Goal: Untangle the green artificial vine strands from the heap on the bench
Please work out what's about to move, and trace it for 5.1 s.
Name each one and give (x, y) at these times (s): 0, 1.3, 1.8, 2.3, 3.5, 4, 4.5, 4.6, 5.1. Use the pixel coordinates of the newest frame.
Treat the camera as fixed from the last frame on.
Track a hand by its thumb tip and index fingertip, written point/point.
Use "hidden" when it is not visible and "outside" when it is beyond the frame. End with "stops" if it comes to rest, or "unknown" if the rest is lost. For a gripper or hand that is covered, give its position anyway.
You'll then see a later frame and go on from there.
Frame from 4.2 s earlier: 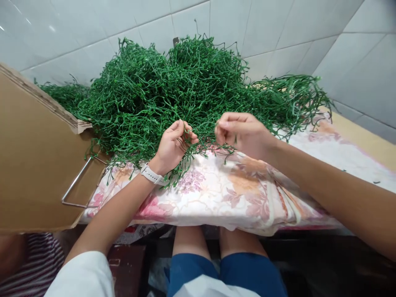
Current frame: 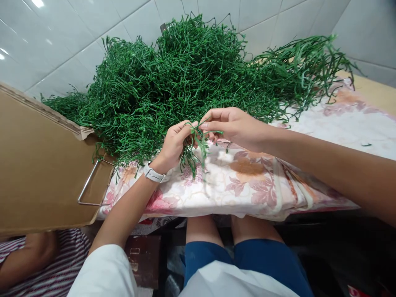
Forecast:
green artificial vine bunch: (194, 148) (193, 161) (183, 157) (198, 151) (196, 152) (195, 156) (198, 154) (200, 153) (208, 149)
left hand: (204, 118)/(192, 136) (200, 136)/(179, 156) (183, 111)/(177, 143) (197, 112)/(195, 133) (190, 111)/(193, 131) (190, 109)/(197, 133) (199, 120)/(199, 133) (203, 122)/(199, 133) (221, 150)/(194, 154)
right hand: (194, 131)/(202, 130) (213, 143)/(227, 145) (215, 103)/(224, 103) (194, 139)/(202, 140) (216, 100)/(220, 88) (197, 143)/(195, 132) (200, 142)/(197, 145) (201, 140)/(201, 143) (201, 152)/(217, 151)

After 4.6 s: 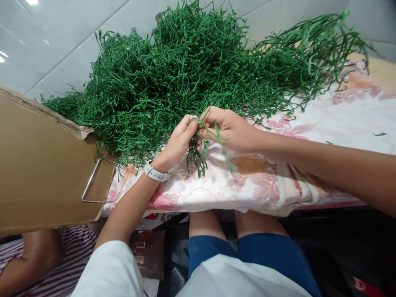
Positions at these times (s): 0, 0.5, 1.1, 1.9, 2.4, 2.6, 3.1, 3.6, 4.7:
green artificial vine bunch: (199, 148) (207, 144) (206, 148) (212, 161) (185, 143) (187, 145) (194, 144) (197, 160) (197, 146)
left hand: (201, 116)/(198, 128) (220, 144)/(193, 150) (210, 132)/(189, 143) (211, 157)/(186, 156) (195, 107)/(184, 132) (192, 103)/(187, 131) (204, 116)/(193, 135) (210, 150)/(200, 157) (193, 111)/(200, 121)
right hand: (200, 135)/(200, 138) (199, 147)/(216, 146) (202, 149)/(209, 150) (208, 166)/(227, 164) (208, 105)/(218, 105) (225, 98)/(225, 80) (193, 135)/(203, 141) (205, 155)/(224, 155) (238, 96)/(228, 67)

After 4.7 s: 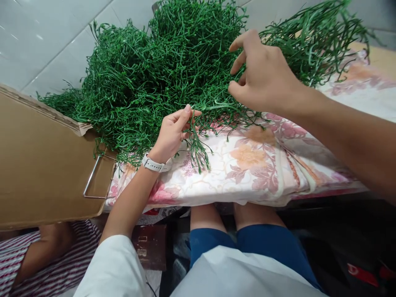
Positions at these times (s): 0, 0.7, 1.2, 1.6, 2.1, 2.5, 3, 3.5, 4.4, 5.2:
green artificial vine bunch: (196, 140) (197, 142) (196, 145) (194, 153) (195, 157) (197, 156) (208, 130) (206, 138) (185, 149) (190, 150)
left hand: (192, 105)/(199, 115) (197, 107)/(200, 116) (211, 119)/(199, 119) (215, 129)/(192, 132) (219, 145)/(191, 150) (218, 150)/(189, 155) (197, 106)/(200, 120) (214, 126)/(199, 137) (192, 129)/(179, 141) (209, 120)/(193, 136)
right hand: (237, 88)/(226, 59) (196, 131)/(199, 130) (200, 130)/(208, 132) (203, 137)/(214, 137) (208, 145)/(223, 144) (209, 141)/(241, 138) (198, 122)/(208, 122) (202, 122)/(213, 124) (223, 114)/(250, 110) (198, 136)/(209, 134)

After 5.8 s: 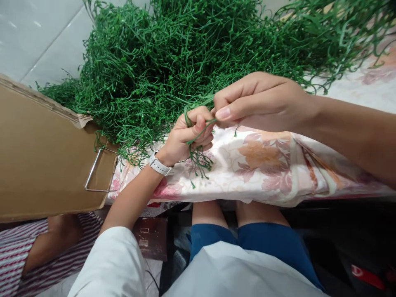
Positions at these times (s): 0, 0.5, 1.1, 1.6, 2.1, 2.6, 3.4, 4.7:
green artificial vine bunch: (197, 151) (192, 124) (198, 127) (202, 131) (200, 131) (202, 127) (201, 126) (195, 124)
left hand: (220, 116)/(200, 133) (186, 85)/(181, 109) (200, 95)/(193, 116) (214, 104)/(203, 127) (195, 87)/(202, 113) (194, 92)/(197, 102) (210, 101)/(200, 107) (205, 99)/(200, 105)
right hand: (204, 122)/(239, 126) (255, 46)/(277, 72) (229, 114)/(240, 113) (206, 111)/(218, 116) (255, 32)/(269, 22) (200, 126)/(206, 124) (204, 121)/(218, 123) (195, 124)/(210, 129)

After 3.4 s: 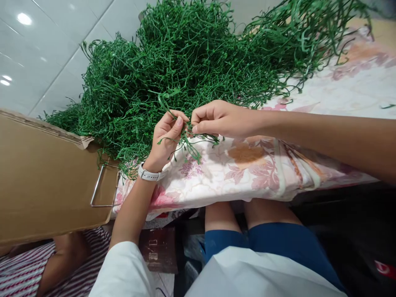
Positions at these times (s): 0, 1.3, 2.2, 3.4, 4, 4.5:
green artificial vine bunch: (187, 137) (182, 136) (131, 123) (186, 130) (191, 136) (190, 137)
left hand: (189, 117)/(184, 121) (185, 115)/(184, 119) (136, 103)/(133, 105) (188, 126)/(190, 116) (200, 138)/(195, 132) (190, 142)/(185, 136)
right hand: (190, 132)/(202, 133) (183, 135)/(197, 139) (193, 150)/(207, 156) (186, 139)/(198, 140) (191, 148)/(210, 147) (184, 150)/(207, 154)

